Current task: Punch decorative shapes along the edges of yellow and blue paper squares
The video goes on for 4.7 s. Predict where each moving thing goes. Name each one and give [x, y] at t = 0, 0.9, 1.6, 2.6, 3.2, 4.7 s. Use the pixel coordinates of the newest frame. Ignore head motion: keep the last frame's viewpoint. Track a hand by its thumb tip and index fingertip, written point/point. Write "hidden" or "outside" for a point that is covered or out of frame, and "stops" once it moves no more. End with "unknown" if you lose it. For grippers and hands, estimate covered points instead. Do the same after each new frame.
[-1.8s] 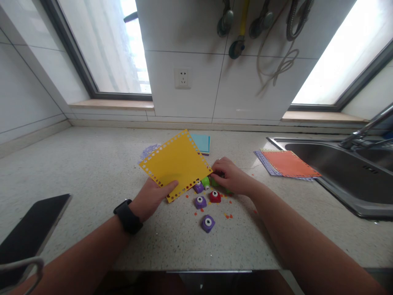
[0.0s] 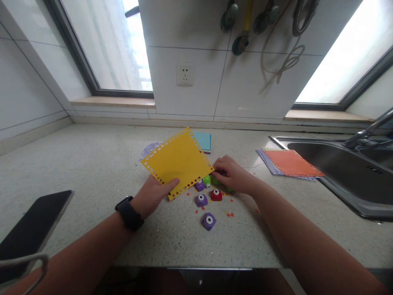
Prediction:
yellow paper square with punched edges: [178, 161] [172, 158] [168, 158] [161, 160] [161, 160] [164, 160]
green craft punch: hidden [211, 170] [225, 152] [220, 162] [218, 164] [211, 165]
left hand: [182, 179]/[181, 168] [177, 173]/[177, 164] [175, 174]/[174, 163] [171, 175]/[170, 163] [170, 174]/[170, 163] [176, 179]/[175, 168]
right hand: [214, 173]/[213, 177] [210, 187]/[207, 179] [227, 158]/[231, 149] [216, 172]/[218, 158] [214, 171]/[215, 160] [209, 169]/[206, 168]

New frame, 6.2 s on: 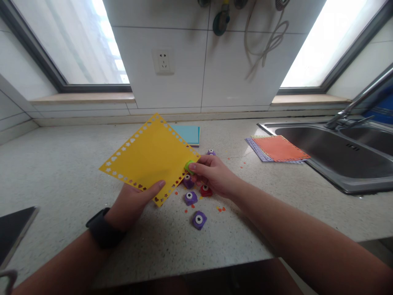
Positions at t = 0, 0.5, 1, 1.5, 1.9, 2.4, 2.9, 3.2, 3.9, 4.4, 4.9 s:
yellow paper square with punched edges: [150, 159] [150, 158] [151, 158] [151, 158] [152, 158] [150, 156] [151, 155] [156, 156] [162, 158] [159, 156] [152, 154]
green craft punch: [189, 167] [188, 167] [189, 167] [189, 167] [190, 167] [197, 160] [211, 147] [213, 150] [205, 158] [203, 173] [201, 180]
left hand: [164, 180]/[163, 169] [164, 180]/[163, 167] [164, 180]/[164, 170] [165, 180]/[165, 172] [165, 183]/[164, 168] [164, 180]/[163, 167] [161, 177]/[162, 170] [162, 178]/[162, 172] [162, 177]/[164, 176] [161, 175]/[162, 173] [157, 172]/[157, 171]
right hand: [186, 166]/[188, 171] [186, 167]/[186, 172] [186, 166]/[187, 172] [186, 167]/[187, 172] [186, 168]/[188, 171] [194, 160]/[196, 163] [209, 143]/[207, 148] [207, 149]/[209, 147] [203, 157]/[202, 158] [199, 177]/[203, 181] [192, 190]/[192, 186]

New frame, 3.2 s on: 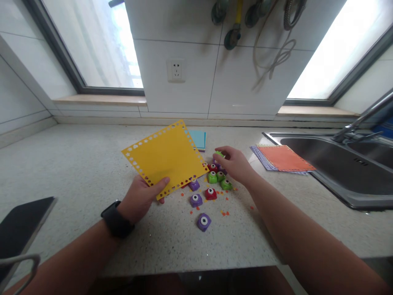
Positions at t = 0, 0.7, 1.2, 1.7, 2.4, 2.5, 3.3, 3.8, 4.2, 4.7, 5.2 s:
yellow paper square with punched edges: [166, 158] [171, 160] [169, 158] [162, 156] [160, 155] [159, 154] [161, 155] [161, 155] [160, 155] [161, 157] [153, 158]
green craft punch: [219, 156] [210, 163] [208, 177] [206, 184] stops
purple craft punch: [195, 200] [195, 200] [195, 200] [195, 200] [198, 187] [198, 188] [195, 199] stops
purple craft punch: hidden hidden hidden hidden hidden hidden [221, 169] [221, 169] [221, 168] [221, 150] [214, 158]
left hand: [171, 179]/[170, 174] [171, 178]/[172, 177] [170, 177]/[170, 174] [166, 173]/[166, 173] [165, 173]/[164, 172] [164, 172]/[163, 172] [165, 172]/[164, 172] [165, 173]/[165, 173] [165, 173]/[165, 172] [169, 176]/[166, 166] [167, 179]/[164, 168]
right hand: [214, 154]/[215, 152] [210, 162]/[208, 163] [205, 181]/[208, 185] [198, 192]/[198, 188] [199, 195]/[195, 187] [198, 198]/[195, 189] [219, 161]/[214, 161] [217, 160]/[214, 162] [219, 170]/[218, 170] [224, 145]/[223, 148] [210, 168]/[212, 155]

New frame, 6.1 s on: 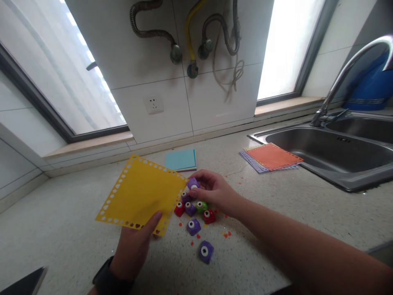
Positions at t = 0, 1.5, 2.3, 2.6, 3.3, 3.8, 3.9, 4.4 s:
purple craft punch: [193, 184] [190, 186] [187, 192] stops
left hand: [159, 217]/[159, 208] [162, 212]/[157, 199] [163, 214]/[161, 203] [164, 214]/[161, 202] [164, 214]/[160, 201] [165, 214]/[161, 202] [165, 214]/[162, 202] [166, 215]/[163, 206]
right hand: [188, 193]/[189, 182] [186, 189]/[188, 188] [184, 192]/[184, 194] stops

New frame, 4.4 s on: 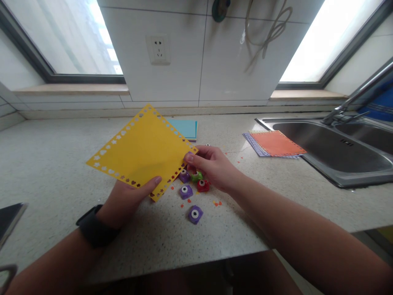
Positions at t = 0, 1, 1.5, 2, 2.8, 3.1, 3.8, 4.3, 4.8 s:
yellow paper square with punched edges: [143, 151] [140, 148] [145, 149] [149, 150] [154, 151] [158, 152] [157, 152] [148, 148] [146, 147]
purple craft punch: [189, 157] [202, 142] [218, 142] [212, 151] [211, 152] [211, 153] stops
right hand: [185, 156]/[185, 161] [204, 135]/[199, 141] [212, 141]/[214, 142] [210, 147]/[214, 153] [209, 148]/[213, 155] [209, 149]/[213, 156] [212, 144]/[215, 150] [202, 162]/[201, 163] [215, 149]/[213, 150]

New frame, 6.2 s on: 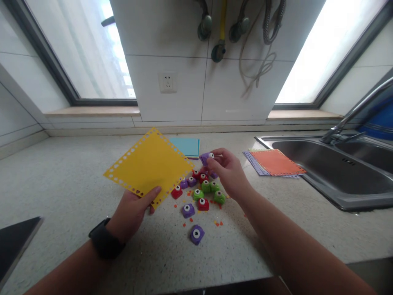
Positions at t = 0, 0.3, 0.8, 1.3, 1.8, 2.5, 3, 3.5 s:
yellow paper square with punched edges: [149, 166] [145, 168] [144, 168] [146, 168] [149, 168] [150, 168] [151, 168] [160, 173]

